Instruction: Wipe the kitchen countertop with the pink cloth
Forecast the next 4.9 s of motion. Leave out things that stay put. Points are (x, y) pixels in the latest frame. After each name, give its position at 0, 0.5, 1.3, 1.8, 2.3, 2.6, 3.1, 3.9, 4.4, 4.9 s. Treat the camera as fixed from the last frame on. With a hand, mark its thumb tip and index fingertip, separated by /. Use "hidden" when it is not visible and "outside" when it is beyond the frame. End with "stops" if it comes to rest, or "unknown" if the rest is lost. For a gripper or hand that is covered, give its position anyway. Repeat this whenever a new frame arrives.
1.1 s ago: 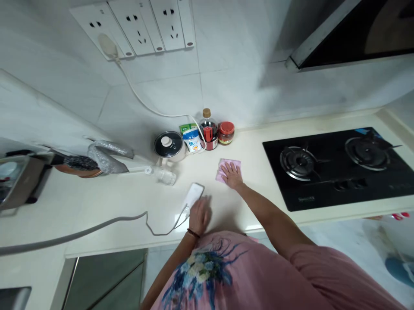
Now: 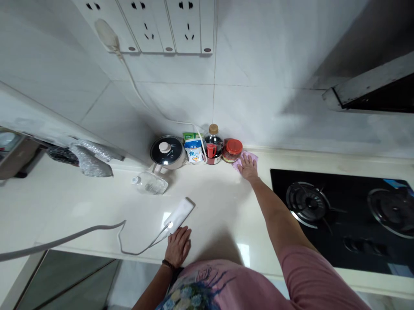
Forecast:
pink cloth: (246, 163) (259, 178) (263, 216) (223, 208) (216, 195) (213, 187) (259, 209) (245, 236) (280, 267) (244, 256)
right hand: (239, 164)/(241, 156) (252, 180)/(254, 171) (256, 221)/(259, 207) (219, 215)/(216, 202) unknown

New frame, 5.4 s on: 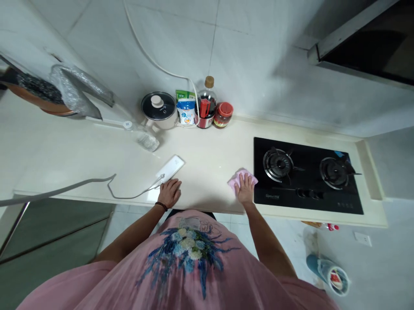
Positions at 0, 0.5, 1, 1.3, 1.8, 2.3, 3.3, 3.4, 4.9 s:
pink cloth: (242, 181) (238, 192) (241, 155) (226, 157) (244, 182) (243, 182) (243, 182) (239, 183) (233, 152)
clear plastic bottle: (144, 137) (144, 137) (144, 137) (144, 137) (144, 137) (160, 141) (191, 148) (173, 138) (152, 141)
left hand: (178, 191)/(181, 183) (178, 191)/(181, 183) (179, 191)/(181, 183) (179, 191)/(181, 183) (180, 164)/(169, 155) unknown
right hand: (236, 185)/(240, 175) (231, 198)/(233, 186) (235, 158)/(239, 150) (220, 162)/(223, 153) (238, 187)/(243, 177) (237, 186)/(244, 176) (238, 185)/(243, 177) (231, 187)/(236, 178) (219, 154)/(223, 148)

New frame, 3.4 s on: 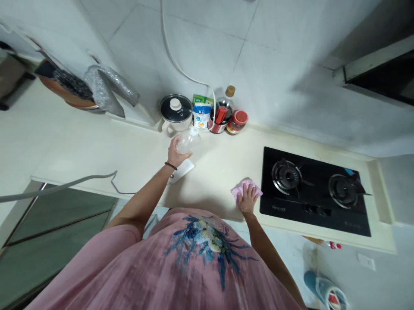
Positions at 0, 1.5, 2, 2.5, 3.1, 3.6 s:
pink cloth: (246, 191) (243, 159) (207, 147) (218, 149) (232, 151) (247, 138)
clear plastic bottle: (187, 141) (167, 142) stops
left hand: (192, 152)/(182, 136) (191, 190)/(193, 182) stops
right hand: (238, 194)/(243, 185) (228, 160)/(233, 155) (203, 153)/(202, 145) unknown

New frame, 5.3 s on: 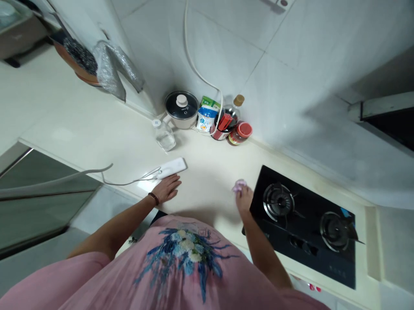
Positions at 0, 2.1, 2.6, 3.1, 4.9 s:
pink cloth: hidden (247, 193) (201, 189) (218, 203) (240, 211)

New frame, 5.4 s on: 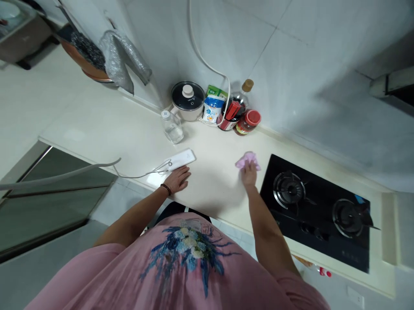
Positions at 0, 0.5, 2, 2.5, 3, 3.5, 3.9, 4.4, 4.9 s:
pink cloth: (232, 183) (214, 166) (218, 175) (229, 141) (213, 178) (208, 151) (231, 201) (228, 188) (223, 171)
white power bank: (181, 159) (181, 159) (181, 159) (181, 159) (181, 159) (181, 159) (180, 159) (177, 159) (134, 142)
left hand: (186, 183)/(191, 175) (186, 182)/(191, 175) (187, 182)/(191, 175) (187, 183)/(191, 175) (187, 183)/(192, 175) (186, 183)/(191, 175) (185, 178)/(188, 168) (174, 169)/(174, 154) (134, 151)/(124, 136)

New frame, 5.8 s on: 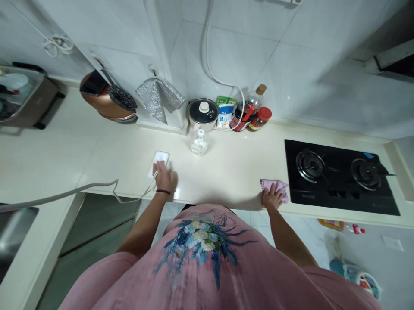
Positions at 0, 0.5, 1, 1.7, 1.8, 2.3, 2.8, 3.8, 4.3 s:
pink cloth: (207, 179) (206, 184) (272, 197) (260, 187) (263, 188) (263, 188) (251, 176) (245, 178) (241, 175)
clear plastic bottle: (199, 143) (199, 143) (199, 143) (200, 140) (200, 141) (208, 169) (190, 162) (226, 144) (225, 143)
left hand: (173, 172)/(164, 161) (185, 185)/(187, 175) (188, 184)/(187, 174) (206, 150)/(192, 136) (205, 152)/(193, 137) (204, 177)/(208, 163) (193, 171)/(186, 156) (227, 155)/(222, 139) (227, 158)/(218, 142)

